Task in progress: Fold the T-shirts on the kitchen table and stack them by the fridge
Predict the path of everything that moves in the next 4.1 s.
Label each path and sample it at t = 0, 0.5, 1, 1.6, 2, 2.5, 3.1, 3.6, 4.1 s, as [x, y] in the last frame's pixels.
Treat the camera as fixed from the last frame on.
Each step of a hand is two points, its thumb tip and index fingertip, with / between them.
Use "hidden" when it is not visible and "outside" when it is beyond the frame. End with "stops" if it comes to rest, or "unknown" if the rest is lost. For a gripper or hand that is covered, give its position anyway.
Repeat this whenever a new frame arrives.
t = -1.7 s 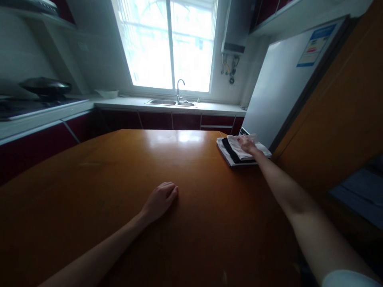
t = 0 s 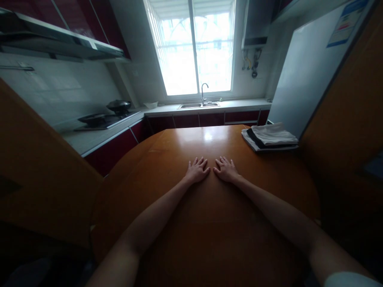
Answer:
small white T-shirt: [274, 135] [274, 135] [273, 135] [207, 179] [208, 180] [209, 174] [210, 182] [210, 182] [192, 157]
right hand: [213, 169]/[216, 160] [275, 145]/[273, 140] [269, 144]/[267, 142] [212, 159]/[212, 163] [221, 160]/[221, 163] [194, 185]/[198, 192] [210, 160]/[210, 166] [210, 162]/[212, 166] [225, 156]/[226, 160]

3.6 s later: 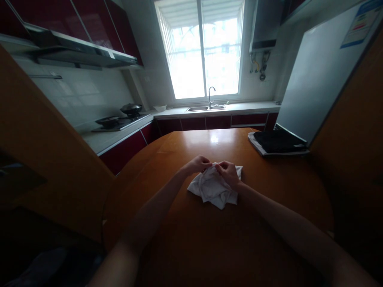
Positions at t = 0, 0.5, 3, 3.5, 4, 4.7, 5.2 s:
small white T-shirt: [215, 185] [196, 159] [165, 113] [161, 147] [157, 149] [147, 157] [147, 157]
black T-shirt with yellow print: [279, 140] [279, 140] [279, 140] [279, 140] [277, 138] [217, 176] [208, 178]
left hand: [215, 165]/[209, 169] [174, 139]/[175, 144] [165, 102]/[166, 109] [157, 159]/[155, 157] unknown
right hand: [215, 165]/[217, 168] [231, 159]/[231, 163] [249, 159]/[248, 158] [249, 156]/[247, 156] [266, 147]/[267, 145] [221, 175]/[218, 177] [228, 172]/[229, 175]

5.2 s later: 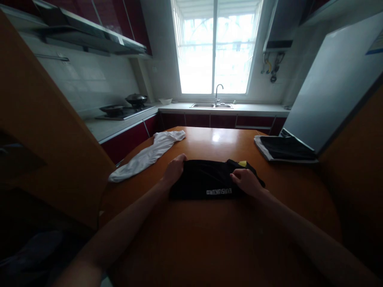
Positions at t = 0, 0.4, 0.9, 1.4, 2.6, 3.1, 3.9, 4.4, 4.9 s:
black T-shirt with yellow print: [211, 179] [216, 183] [213, 180] [212, 194] [218, 167] [182, 96] [159, 148] [162, 143] [158, 150]
black T-shirt with gray print: [286, 147] [286, 147] [286, 147] [286, 147] [286, 147] [286, 147] [286, 147] [287, 145] [262, 165]
left hand: [186, 164]/[189, 164] [187, 171]/[190, 174] [206, 200]/[215, 181] [207, 244]/[210, 248] [189, 134]/[189, 131] [172, 70]/[174, 63] [154, 164]/[151, 158] [160, 152]/[156, 148] [194, 164]/[196, 162]
right hand: [232, 175]/[232, 178] [244, 170]/[242, 170] [225, 206]/[223, 200] [217, 193]/[217, 191] [265, 158]/[266, 156] [260, 162]/[259, 160] [259, 161]/[258, 159] [272, 154]/[274, 152] [236, 164]/[234, 166]

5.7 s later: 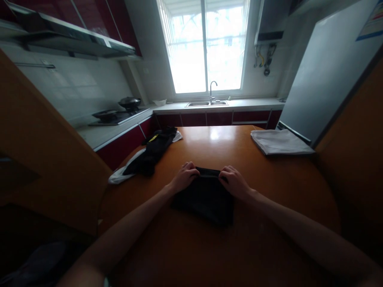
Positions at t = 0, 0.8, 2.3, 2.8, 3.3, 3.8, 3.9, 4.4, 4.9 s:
black T-shirt with gray print: [205, 197] [212, 171] [201, 166] [160, 89] [155, 147] [156, 146] [157, 145] [153, 146] [153, 145]
left hand: [197, 174]/[200, 175] [177, 156]/[174, 163] [172, 137]/[170, 136] [135, 54]/[147, 66] [147, 154]/[144, 154] [152, 159]/[152, 156] [148, 151]/[147, 150] [151, 159]/[147, 154] [165, 157]/[166, 150]
right hand: [220, 180]/[217, 182] [241, 156]/[240, 159] [262, 149]/[260, 151] [253, 153]/[251, 157] [248, 154]/[247, 158] [260, 154]/[257, 154] [262, 153]/[259, 154] [265, 150]/[265, 146] [271, 149]/[268, 151]

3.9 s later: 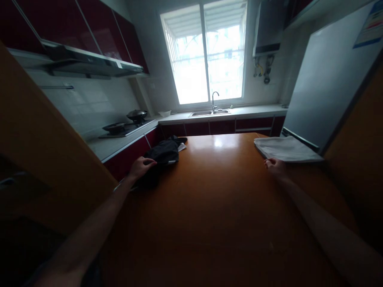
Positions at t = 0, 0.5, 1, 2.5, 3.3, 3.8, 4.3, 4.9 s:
large white T-shirt: [287, 149] [285, 148] [286, 148] hidden [246, 193] [234, 185] [227, 190] [236, 214]
left hand: [152, 162]/[151, 161] [155, 170]/[151, 165] [168, 168]/[169, 160] [217, 197]/[223, 196] [215, 188]/[216, 192] [173, 166]/[175, 162] [201, 180]/[203, 173] [239, 252]/[249, 227]
right hand: [266, 162]/[263, 162] [270, 159]/[269, 155] [276, 158]/[273, 159] unknown

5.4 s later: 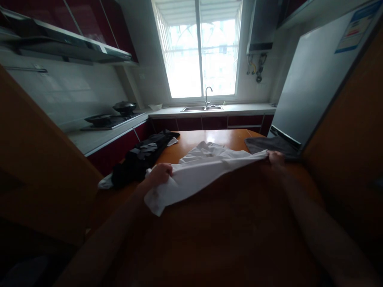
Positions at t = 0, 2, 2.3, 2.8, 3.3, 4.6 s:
large white T-shirt: [200, 170] [143, 153] [139, 154] [136, 161] stops
dark gray T-shirt: [269, 146] [269, 146] [274, 140] [225, 185] [217, 190] [232, 195]
right hand: [265, 151]/[263, 152] [256, 157]/[257, 153] [259, 155]/[259, 156] [214, 181]/[213, 184] [232, 167]/[231, 167] [219, 185]/[215, 176]

